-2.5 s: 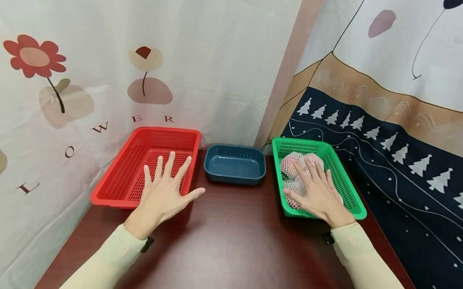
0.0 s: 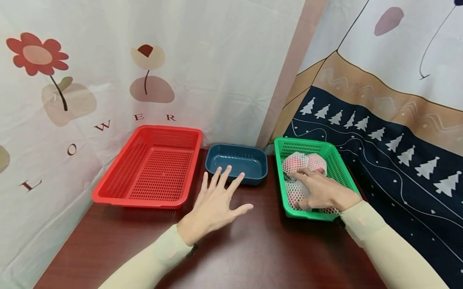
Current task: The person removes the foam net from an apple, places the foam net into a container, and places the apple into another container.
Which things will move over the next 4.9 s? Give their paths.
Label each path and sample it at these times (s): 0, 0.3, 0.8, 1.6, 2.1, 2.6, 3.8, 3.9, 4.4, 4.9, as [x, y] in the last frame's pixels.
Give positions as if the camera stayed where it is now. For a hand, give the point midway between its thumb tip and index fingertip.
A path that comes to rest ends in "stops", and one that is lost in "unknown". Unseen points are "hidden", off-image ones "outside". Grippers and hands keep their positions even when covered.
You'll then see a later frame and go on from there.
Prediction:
left hand: [241, 190] [247, 192] [259, 194] [278, 194] [283, 192] stops
right hand: [285, 189] [285, 191] [284, 193] [284, 195] [283, 196] [284, 200] [286, 202] [286, 202] [285, 200] [288, 198]

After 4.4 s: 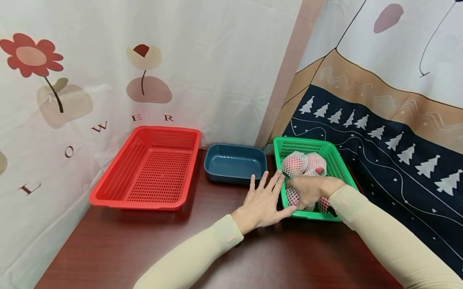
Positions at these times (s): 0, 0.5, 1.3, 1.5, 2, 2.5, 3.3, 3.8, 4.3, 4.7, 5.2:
red apple: [297, 196] [296, 194] [297, 188] [298, 186] [300, 179] [299, 173] [294, 166] [287, 167] [276, 171] [269, 177] [260, 183]
white foam net: [296, 197] [296, 195] [297, 190] [298, 188] [300, 181] [299, 173] [293, 167] [286, 168] [276, 173] [268, 178] [260, 184]
right hand: [285, 201] [287, 198] [287, 188] [288, 184] [290, 175] [290, 168] [284, 164] [278, 164] [267, 168] [259, 173] [252, 179]

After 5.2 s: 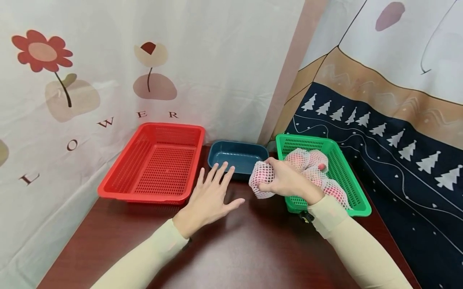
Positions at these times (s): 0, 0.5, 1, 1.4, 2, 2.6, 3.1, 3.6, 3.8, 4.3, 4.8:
red apple: [263, 178] [255, 185] [250, 192] [246, 194] [239, 192] [238, 193] [237, 194] [238, 194] [238, 194] [239, 194] [240, 190]
white foam net: [263, 179] [254, 186] [249, 192] [246, 194] [240, 191] [240, 191] [237, 194] [238, 194] [238, 194] [239, 194] [240, 190]
left hand: [232, 184] [228, 187] [228, 193] [226, 196] [226, 196] [223, 195] [221, 194] [220, 191] [221, 190] [221, 188] [221, 184]
right hand: [255, 175] [248, 182] [244, 187] [242, 184] [244, 184] [234, 185] [226, 194] [228, 196] [228, 196] [229, 196] [230, 189]

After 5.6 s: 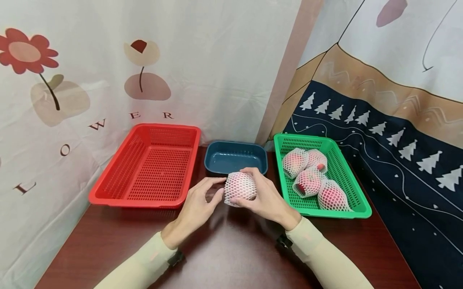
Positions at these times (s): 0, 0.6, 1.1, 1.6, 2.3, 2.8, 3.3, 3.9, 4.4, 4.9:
red apple: [241, 188] [242, 188] [237, 192] [234, 192] [232, 191] [231, 190] [229, 192] [226, 191] [221, 188] [219, 186]
white foam net: [240, 188] [241, 188] [244, 192] [244, 193] [245, 192] [246, 191] [242, 194] [243, 188] [243, 187] [252, 183]
left hand: [218, 185] [223, 184] [231, 192] [233, 195] [233, 195] [233, 194] [233, 197] [228, 194] [224, 189] [219, 188]
right hand: [230, 186] [230, 186] [229, 191] [229, 193] [233, 189] [233, 190] [241, 191] [244, 186] [250, 185] [260, 182]

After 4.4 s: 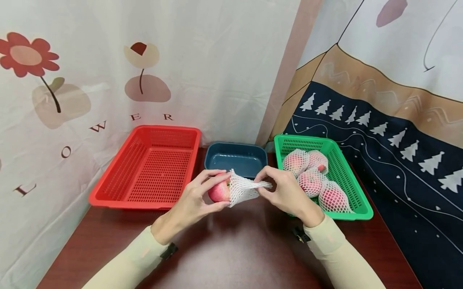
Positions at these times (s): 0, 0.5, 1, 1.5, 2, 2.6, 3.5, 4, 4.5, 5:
red apple: [221, 189] [219, 187] [216, 187] [213, 186] [211, 188] [210, 186] [213, 185] [212, 185] stops
white foam net: [243, 189] [252, 185] [255, 178] [257, 176] [254, 167] [250, 158] [237, 147] [235, 158] [237, 165] [237, 166]
left hand: [223, 191] [219, 190] [215, 189] stops
right hand: [250, 187] [260, 183] [260, 173] [257, 170] [257, 163] [252, 155] [237, 146] [234, 158] [231, 170] [233, 170]

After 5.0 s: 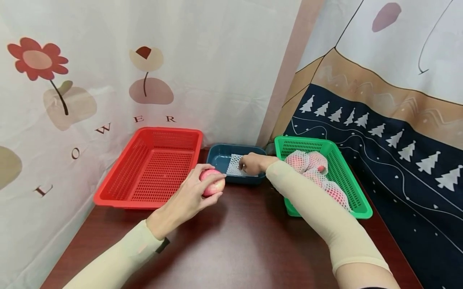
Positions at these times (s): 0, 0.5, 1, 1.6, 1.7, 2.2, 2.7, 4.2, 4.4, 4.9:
red apple: [212, 182] [211, 179] [208, 177] [192, 167] [189, 166] [173, 155] [171, 149] [178, 145] [180, 146] [183, 148]
left hand: [217, 187] [215, 183] [211, 180] [195, 168] [190, 167] [174, 153] [172, 147] [178, 144] [180, 145] [183, 147]
right hand: [235, 170] [234, 166] [233, 165] [237, 166] [238, 167] [247, 170] [257, 172] [274, 175] [276, 175] [283, 174]

